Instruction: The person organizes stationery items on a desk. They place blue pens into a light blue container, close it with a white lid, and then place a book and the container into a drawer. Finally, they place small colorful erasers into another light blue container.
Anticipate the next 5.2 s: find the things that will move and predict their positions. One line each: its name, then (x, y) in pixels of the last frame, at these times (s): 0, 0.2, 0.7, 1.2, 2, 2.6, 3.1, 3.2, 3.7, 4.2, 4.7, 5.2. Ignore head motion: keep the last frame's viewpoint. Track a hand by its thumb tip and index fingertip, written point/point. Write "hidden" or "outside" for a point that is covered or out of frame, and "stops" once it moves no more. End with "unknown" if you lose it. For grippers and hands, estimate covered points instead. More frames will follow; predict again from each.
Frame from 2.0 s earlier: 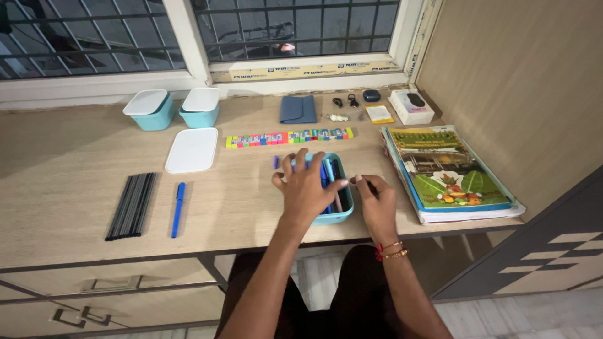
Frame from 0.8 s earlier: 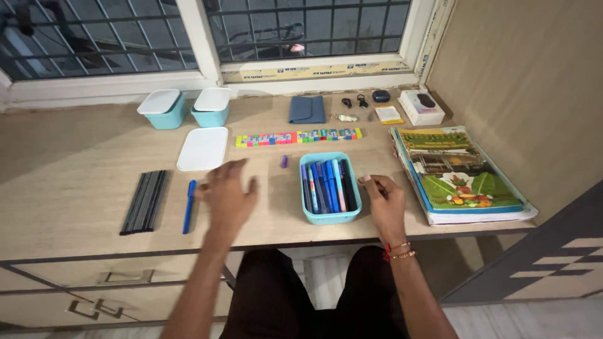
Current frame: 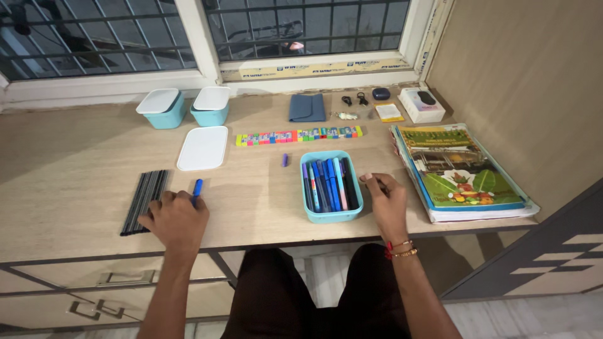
blue pen: (195, 197) (198, 198) (297, 175) (307, 174) (310, 181) stops
small purple pen cap: (285, 160) (285, 160) (285, 160) (285, 160) (285, 160) (285, 160) (285, 160) (285, 160) (285, 160) (286, 161) (288, 155) (305, 154)
left hand: (195, 202)/(187, 205) (198, 204)/(190, 205) (297, 180)/(289, 182) (309, 175)/(292, 167) (309, 183)/(304, 165) (304, 180)/(295, 158) (286, 189)/(278, 174) (276, 185)/(272, 173) (263, 183)/(264, 176) (290, 164)/(289, 153) (283, 158)/(283, 148) (296, 156)/(303, 149)
right hand: (367, 176)/(363, 177) (367, 177)/(364, 177) (369, 178)/(365, 180) (368, 178)/(364, 180) (367, 178)/(363, 179) (358, 180)/(357, 172) (354, 181)/(355, 173) (352, 182)/(355, 172) (351, 181)/(353, 172) (350, 179)/(352, 180) stops

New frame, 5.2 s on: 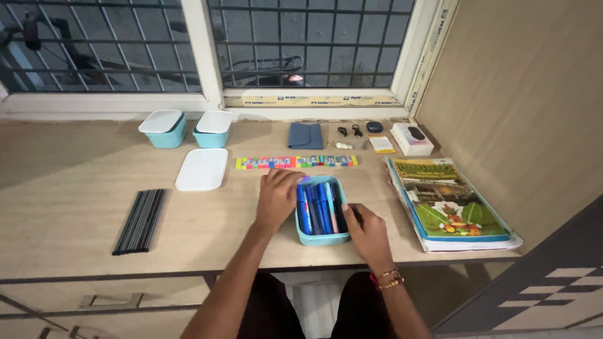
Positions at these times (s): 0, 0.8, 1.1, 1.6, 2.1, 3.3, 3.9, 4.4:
light blue pen container: (322, 211) (322, 211) (322, 211) (315, 209) (284, 208) (275, 207) stops
white container lid: (202, 169) (202, 169) (202, 169) (202, 169) (202, 169) (202, 169) (208, 166) (205, 148)
left hand: (295, 182)/(303, 175) (306, 182)/(306, 178) (283, 186)/(282, 184) (234, 187)/(232, 186) (234, 193)/(234, 189) (232, 183)/(214, 164) (230, 181)/(213, 171) (203, 167)/(202, 172)
right hand: (345, 207)/(348, 209) (345, 207)/(348, 209) (345, 207)/(348, 208) (339, 217)/(342, 206) (306, 222)/(314, 203) (317, 197)/(314, 195) stops

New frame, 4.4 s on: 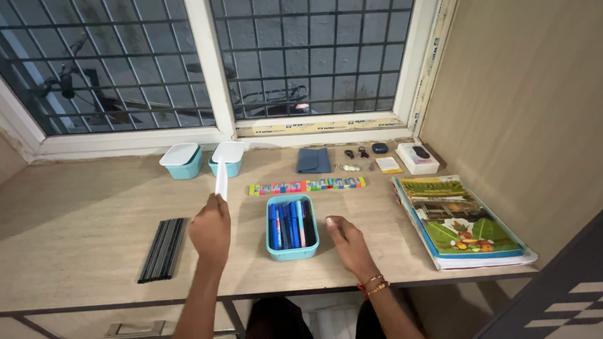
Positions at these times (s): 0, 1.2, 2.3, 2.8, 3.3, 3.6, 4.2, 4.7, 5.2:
light blue pen container: (292, 228) (292, 228) (292, 228) (292, 228) (292, 228) (292, 228) (292, 228) (288, 233) (276, 244)
white container lid: (221, 181) (283, 221) (292, 221) (294, 224) (296, 222) (295, 225) (295, 224) (293, 220) (287, 229)
left hand: (220, 198)/(218, 204) (256, 234)/(258, 239) (276, 225)/(267, 202) (277, 225)/(268, 204) (277, 226)/(271, 201) (277, 227)/(276, 204) (277, 227)/(276, 205) (275, 225)/(262, 200) (250, 226)/(250, 229)
right hand: (329, 222)/(328, 221) (330, 224)/(329, 223) (311, 226)/(316, 208) (313, 225)/(315, 205) (319, 225)/(317, 210) (315, 223)/(311, 202) (297, 216)/(309, 193) (299, 212)/(312, 193) (296, 230)/(307, 209)

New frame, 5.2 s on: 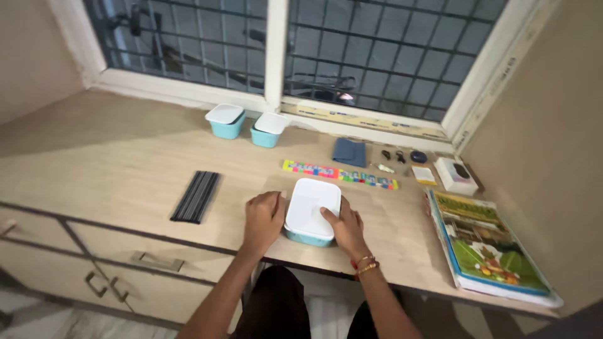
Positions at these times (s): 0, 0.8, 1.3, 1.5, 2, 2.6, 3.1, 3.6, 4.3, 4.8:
light blue pen container: (312, 217) (253, 224) (251, 227) (253, 226) (250, 227) (256, 216) (251, 209) stops
white container lid: (313, 208) (254, 214) (252, 217) (254, 216) (251, 217) (256, 208) (253, 202) stops
left hand: (284, 196)/(283, 198) (219, 242)/(220, 225) (171, 273)/(169, 265) (173, 273)/(170, 267) (176, 259)/(163, 245) (235, 238)/(227, 215) (238, 231)/(219, 203) (304, 221)/(292, 190) (386, 231)/(377, 204) (462, 246)/(448, 224)
right hand: (323, 210)/(336, 194) (263, 216)/(276, 200) (263, 220)/(272, 206) (265, 217)/(275, 206) (275, 218)/(284, 203) (269, 216)/(284, 209) (294, 213)/(295, 209) (344, 216)/(360, 192) (439, 234)/(455, 209) (494, 250)/(512, 238)

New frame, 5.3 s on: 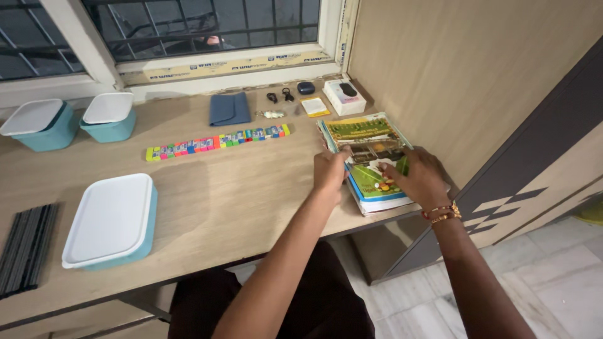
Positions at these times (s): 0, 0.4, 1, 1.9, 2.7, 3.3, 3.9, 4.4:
stack of books and magazines: (375, 160) (380, 156) (380, 151) (176, 176) (124, 206) (106, 217) outside outside
left hand: (348, 149)/(349, 152) (352, 143)/(348, 150) (358, 154)/(343, 144) (189, 195)/(156, 173) (176, 204)/(141, 183) (178, 209)/(139, 185) outside outside
right hand: (382, 167)/(401, 150) (385, 166)/(402, 154) (385, 164)/(402, 150) (251, 182)/(263, 165) (244, 193)/(262, 163) (241, 208)/(252, 179) (166, 261)/(175, 241) (74, 313)/(95, 283)

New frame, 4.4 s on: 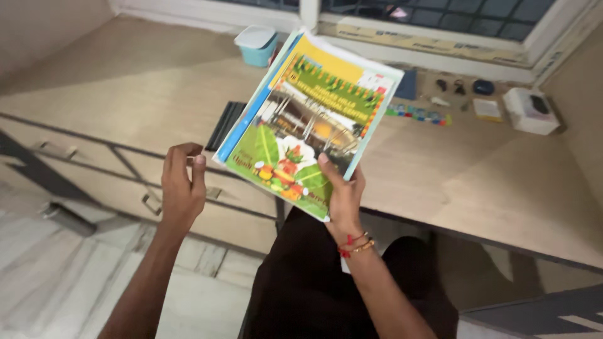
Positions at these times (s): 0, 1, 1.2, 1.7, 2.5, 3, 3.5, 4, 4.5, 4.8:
stack of books and magazines: (309, 125) (287, 153) (286, 154) (286, 155) (276, 165) (265, 172) (221, 211) (208, 229) (200, 241) (193, 241)
wooden drawer with metal handle: (209, 186) (189, 167) (182, 176) (170, 191) (137, 275) stops
left hand: (200, 156)/(199, 149) (241, 190)/(238, 179) (229, 192)/(228, 188) (195, 200)/(186, 197) (192, 226)/(173, 231) (183, 218)/(172, 228) (155, 191)/(179, 195) (157, 206)/(163, 217) (150, 217)/(150, 228) (150, 211)/(149, 223)
right hand: (323, 157)/(329, 148) (304, 188)/(311, 175) (301, 190)/(309, 176) (302, 192)/(308, 177) (296, 200)/(300, 185) (288, 206)/(292, 188) (250, 234)/(251, 213) (231, 240)/(234, 218) (223, 250)/(225, 231) (224, 241)/(229, 232)

